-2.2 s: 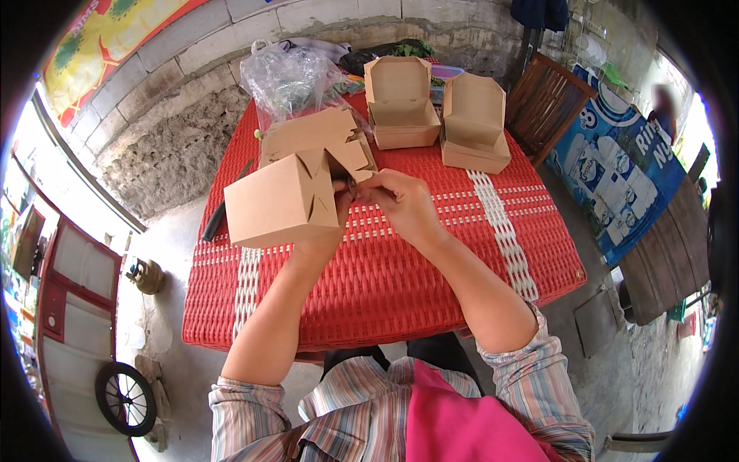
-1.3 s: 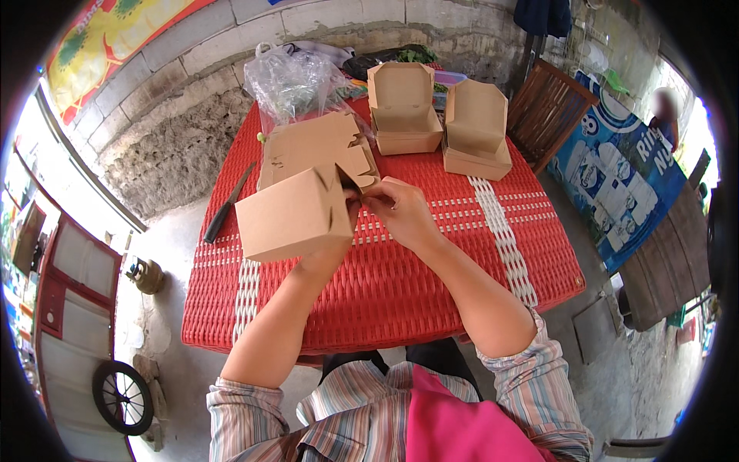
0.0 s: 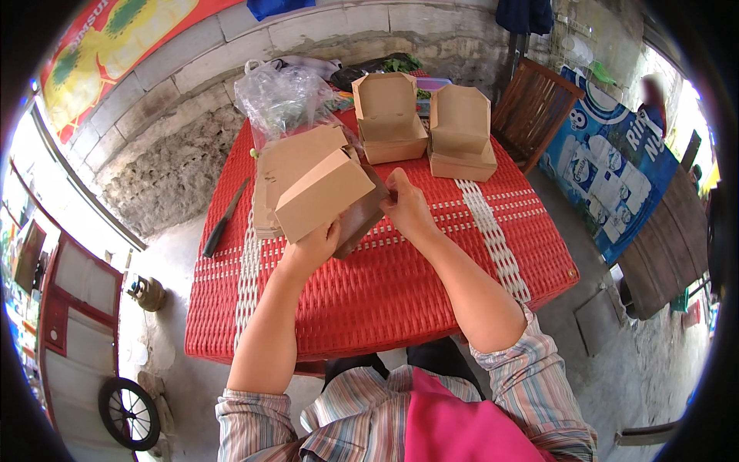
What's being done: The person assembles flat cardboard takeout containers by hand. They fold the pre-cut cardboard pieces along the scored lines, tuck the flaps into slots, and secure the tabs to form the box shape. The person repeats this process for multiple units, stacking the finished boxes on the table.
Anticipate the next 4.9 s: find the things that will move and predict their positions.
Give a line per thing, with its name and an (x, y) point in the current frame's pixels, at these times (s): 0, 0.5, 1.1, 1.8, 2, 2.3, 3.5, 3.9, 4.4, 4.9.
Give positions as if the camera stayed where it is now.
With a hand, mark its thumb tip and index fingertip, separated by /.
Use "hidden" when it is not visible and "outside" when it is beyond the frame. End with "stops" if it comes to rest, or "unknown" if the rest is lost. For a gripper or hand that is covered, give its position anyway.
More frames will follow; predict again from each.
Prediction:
brown cardboard takeout box: (333, 202) (351, 193) (302, 214) (319, 209) (325, 213) (328, 216) (311, 221) (313, 220) (310, 217) (328, 208)
left hand: (336, 219)/(339, 211) (374, 254)/(368, 237) (316, 197)/(322, 203) (338, 206)/(334, 205) (342, 206)/(338, 205) (344, 206)/(342, 206) (341, 205)/(342, 198) (351, 204)/(351, 194) (348, 202)/(347, 197) (359, 221)/(371, 204)
right hand: (382, 200)/(387, 191) (405, 188)/(398, 179) (347, 218)/(351, 172) (353, 205)/(358, 189) (356, 203)/(359, 192) (359, 196)/(360, 194) (362, 195)/(364, 190) (363, 197)/(365, 189) (365, 197)/(362, 189) (385, 185)/(391, 178)

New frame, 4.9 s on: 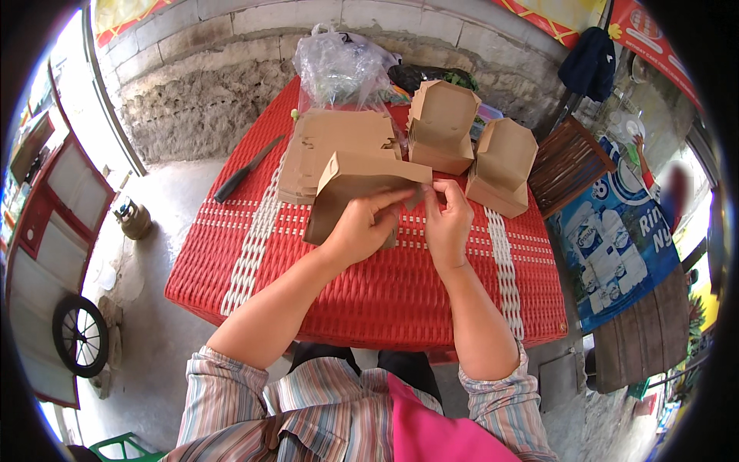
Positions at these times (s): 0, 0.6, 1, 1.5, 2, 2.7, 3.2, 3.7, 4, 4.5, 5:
brown cardboard takeout box: (363, 192) (403, 221) (395, 227) (389, 226) (399, 232) (389, 244) (397, 223) (417, 209) (393, 217) (379, 215) (371, 229)
left hand: (390, 215)/(406, 203) (368, 184)/(361, 151) (359, 181)/(366, 158) (347, 178)/(355, 165) (360, 176)/(376, 177) (355, 175)/(349, 201) (368, 175)/(376, 181) (378, 222)/(385, 181) (354, 227)/(372, 174) (350, 217)/(362, 161) (343, 190)/(353, 178)
right hand: (425, 189)/(433, 185) (448, 188)/(460, 178) (435, 193)/(450, 153) (435, 179)/(418, 169) (441, 178)/(428, 189) (420, 187)/(418, 208) (453, 173)/(447, 187) (481, 175)/(472, 173) (439, 183)/(451, 170) (404, 208)/(407, 204) (396, 217)/(403, 219)

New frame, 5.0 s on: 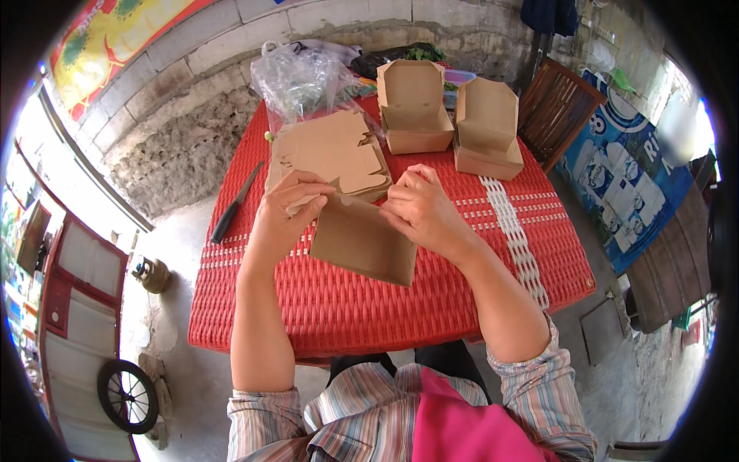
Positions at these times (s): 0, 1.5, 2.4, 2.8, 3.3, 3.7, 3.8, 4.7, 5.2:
brown cardboard takeout box: (361, 234) (371, 208) (349, 206) (346, 205) (342, 255) (339, 258) (334, 261) hidden hidden
stack of nested cardboard boxes: (487, 129) (487, 129) (485, 124) (463, 105) (337, 166) (340, 164) (329, 172) (325, 198) (331, 196)
left hand: (322, 203)/(329, 189) (330, 186)/(327, 170) (306, 178)/(311, 173) (300, 178)/(307, 172) (299, 179)/(303, 168) (308, 185)/(307, 166) (307, 186)/(305, 166) (306, 196)/(301, 170) (301, 189)/(294, 162)
right hand: (385, 215)/(392, 214) (398, 176)/(388, 187) (466, 155)/(471, 144) (442, 158)/(444, 154) (362, 246)/(348, 237) (357, 248)/(341, 238) (355, 255)/(337, 246) (334, 278)/(317, 266) (350, 274)/(342, 270)

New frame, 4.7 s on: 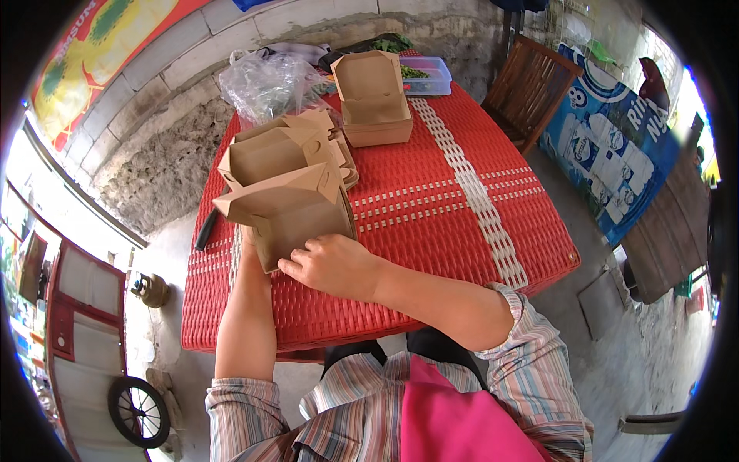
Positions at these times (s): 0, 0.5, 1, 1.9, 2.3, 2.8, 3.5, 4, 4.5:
stack of nested cardboard boxes: (289, 196) (293, 194) (334, 218) (316, 232) (308, 246) (313, 239) (323, 242) (326, 234) (334, 244)
left hand: (277, 196)/(271, 173) (272, 191)/(263, 165) (269, 196)/(290, 175) (330, 265)/(281, 229) (283, 276)/(283, 236) (274, 279)/(278, 243) (269, 283)/(257, 264) (347, 306)/(340, 294) (365, 313)/(359, 297)
right hand: (306, 272)/(290, 261) (321, 266)/(314, 264) (361, 306)/(341, 292) (357, 312)/(346, 280) (372, 273)/(371, 264) (381, 250)/(395, 206) (372, 256)/(379, 222) (370, 257)/(383, 210) (378, 253)/(396, 205)

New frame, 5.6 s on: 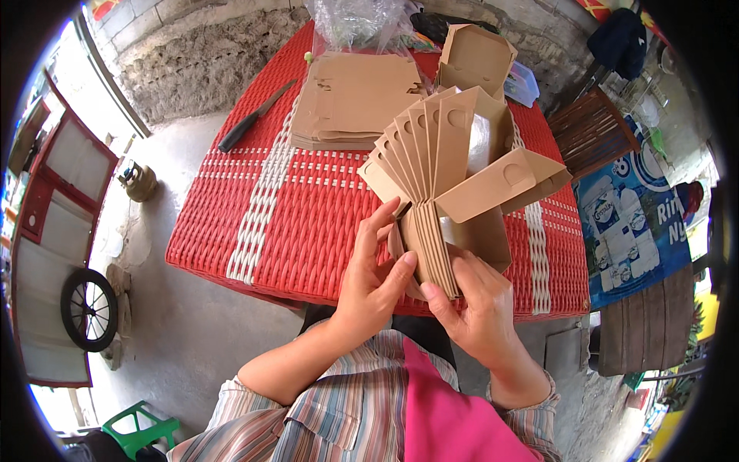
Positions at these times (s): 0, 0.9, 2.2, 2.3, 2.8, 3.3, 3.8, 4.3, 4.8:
brown cardboard takeout box: (398, 248) (408, 287) hidden hidden hidden hidden hidden hidden hidden
stack of nested cardboard boxes: (453, 185) (437, 191) (366, 173) (370, 178) (364, 183) (366, 183) (388, 181) (567, 221) (539, 124)
stack of nested cardboard boxes: (476, 64) (476, 64) (476, 64) (476, 64) (472, 85) (483, 102) stops
left hand: (409, 257)/(393, 202) (393, 250)/(392, 218) (345, 208)/(309, 173) (344, 208)/(307, 173) (344, 238)/(330, 215) (340, 235)/(328, 222) (341, 213)/(310, 169) (378, 230)/(381, 201) (380, 235)/(388, 217)
right hand: (422, 291)/(437, 258) (437, 284)/(444, 266) (401, 246)/(394, 224) (448, 167)/(445, 156) (462, 131)/(464, 117) (471, 141)/(471, 130) (409, 277)/(404, 259) (554, 287)/(556, 273) (540, 168)/(535, 152)

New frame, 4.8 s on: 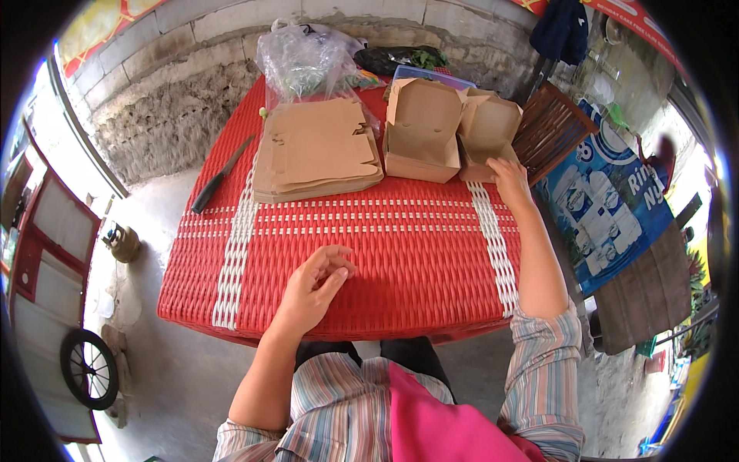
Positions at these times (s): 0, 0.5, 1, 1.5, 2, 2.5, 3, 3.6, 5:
flat die-cut cardboard blank: (318, 143) (318, 143) (320, 140) (314, 121) (360, 139) (360, 248) (359, 249) (351, 242) (355, 249)
left hand: (344, 270)/(349, 253) (342, 265)/(347, 251) (320, 186)/(310, 158) (289, 155)/(286, 151) (349, 225)/(354, 206) (317, 312)/(318, 293) (344, 329)/(342, 320) (338, 310)/(336, 296) (312, 336)/(312, 299)
right hand: (496, 178)/(489, 164) (496, 164)/(493, 146) (476, 177)/(470, 163) (444, 185)/(436, 173) (383, 178)/(379, 170) (387, 329)/(372, 308) (401, 329)/(393, 315) (392, 303)/(383, 285) (424, 324)/(424, 293)

